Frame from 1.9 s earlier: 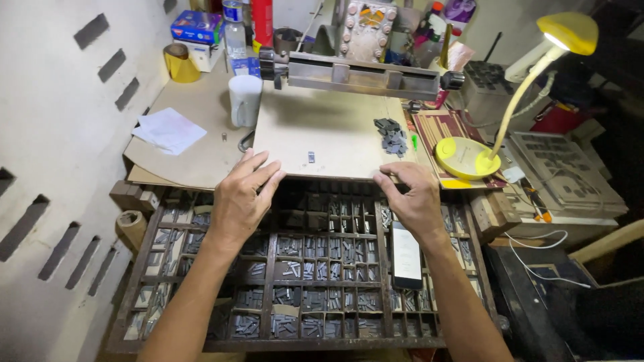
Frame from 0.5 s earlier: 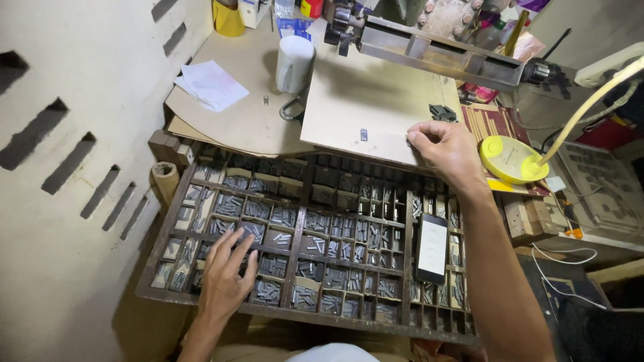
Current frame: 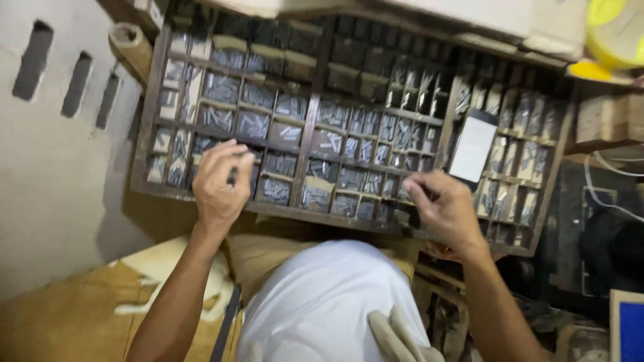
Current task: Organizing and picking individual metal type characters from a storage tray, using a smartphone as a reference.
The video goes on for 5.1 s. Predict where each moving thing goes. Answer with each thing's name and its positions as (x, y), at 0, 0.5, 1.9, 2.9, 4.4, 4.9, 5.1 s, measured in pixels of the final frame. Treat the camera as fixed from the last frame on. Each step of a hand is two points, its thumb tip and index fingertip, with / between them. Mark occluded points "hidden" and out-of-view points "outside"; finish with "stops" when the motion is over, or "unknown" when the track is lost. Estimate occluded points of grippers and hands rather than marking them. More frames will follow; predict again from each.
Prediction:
black smartphone: (472, 150) (472, 150) (472, 150) (472, 150) (432, 186) (406, 192) (411, 195)
left hand: (253, 155)/(249, 161) (237, 169)/(247, 156) (242, 168)/(229, 146) (241, 171)/(228, 145) (424, 173)/(432, 162) (384, 191)/(408, 179) (389, 193)/(411, 182)
right hand: (406, 187)/(407, 185) (422, 205)/(423, 214) (488, 209)/(488, 206) (470, 202)/(498, 193) (426, 227)/(482, 198) (445, 216)/(449, 206) (427, 205)/(436, 191)

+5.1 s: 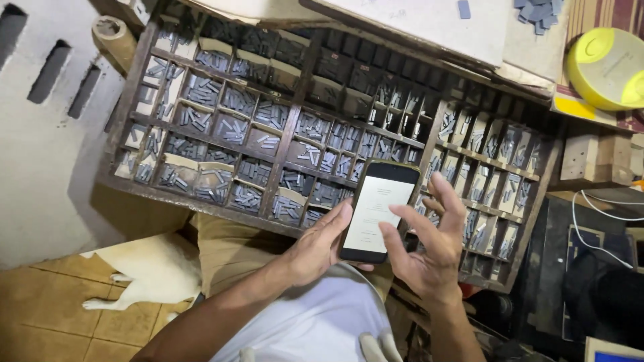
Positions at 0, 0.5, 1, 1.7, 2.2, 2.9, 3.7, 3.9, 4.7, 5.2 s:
black smartphone: (379, 212) (380, 216) (379, 217) (374, 213) (374, 212) (371, 206) (453, 191) (446, 187) (443, 192) (443, 192)
left hand: (347, 209)/(374, 199) (350, 211)/(376, 200) (351, 212)/(376, 200) (349, 207)/(374, 201) (346, 209)/(371, 200) (343, 204)/(368, 197) (398, 226)/(410, 188) (285, 209)/(290, 189) (206, 179)/(196, 198) (219, 197)/(221, 177)
right hand: (385, 224)/(395, 210) (378, 241)/(406, 201) (377, 246)/(407, 203) (362, 263)/(404, 227) (357, 262)/(403, 227) (350, 258)/(400, 222) (421, 215)/(483, 194) (400, 202)/(438, 179) (245, 73)/(251, 72) (221, 191)/(218, 184)

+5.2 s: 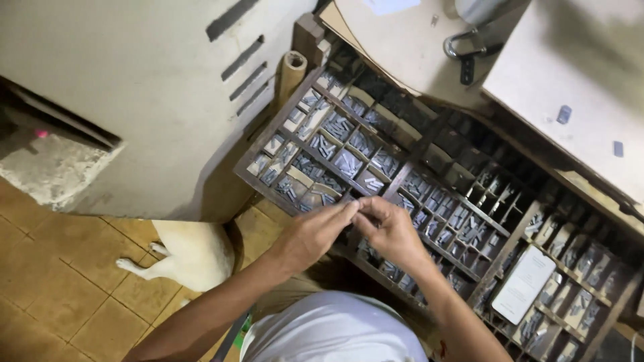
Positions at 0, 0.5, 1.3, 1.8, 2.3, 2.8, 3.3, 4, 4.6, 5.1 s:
small bunch of metal type pieces: hidden hidden (399, 227) (425, 258) (418, 256) (411, 254) (405, 253) (474, 222) (562, 182) (577, 120)
left hand: (345, 219)/(357, 204) (314, 201)/(311, 175) (334, 221)/(344, 202) (402, 255)/(412, 250) (414, 255)/(442, 252) (358, 220)/(379, 217) (391, 250)/(402, 235) (417, 261)/(442, 251) (524, 182)/(579, 161) (559, 118)/(598, 83)
right hand: (349, 215)/(348, 208) (321, 150)/(322, 136) (405, 233)/(402, 216) (435, 257)/(429, 250) (434, 243)/(420, 243) (381, 252)/(382, 251) (415, 253)/(410, 249) (426, 264)/(421, 264) (558, 195)/(555, 197) (577, 130)/(577, 135)

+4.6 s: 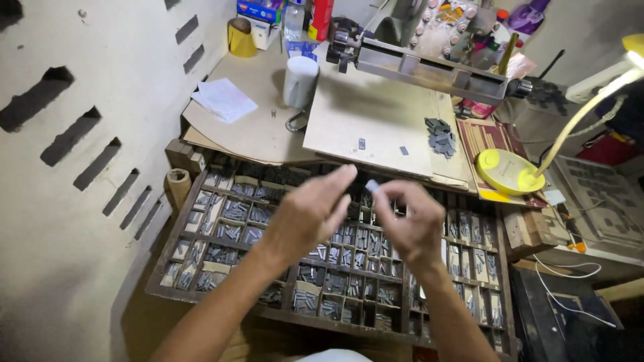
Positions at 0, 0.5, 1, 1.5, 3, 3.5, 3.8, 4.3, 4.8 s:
small bunch of metal type pieces: (372, 186) (368, 145) hidden hidden (363, 147) stops
left hand: (343, 197)/(357, 172) (355, 149)/(363, 121) (368, 151)/(374, 129) (370, 151)/(379, 129) (260, 263)/(255, 281) (281, 277)/(271, 299) (286, 279)/(277, 301) (342, 289)/(329, 303) (339, 288)/(321, 303)
right hand: (376, 195)/(374, 197) (372, 151)/(374, 153) (380, 148)/(375, 138) (378, 149)/(376, 135) (303, 252)/(300, 251) (367, 297)/(365, 289) (372, 292)/(370, 286) (371, 295)/(370, 287) (378, 288)/(374, 287)

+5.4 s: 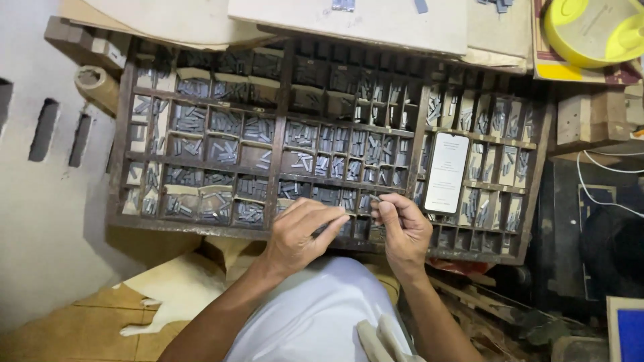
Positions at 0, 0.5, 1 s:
left hand: (345, 216)/(348, 214) (338, 247)/(348, 239) (309, 257)/(324, 249)
right hand: (384, 202)/(382, 195) (349, 235)/(343, 236) (376, 182)/(369, 176)

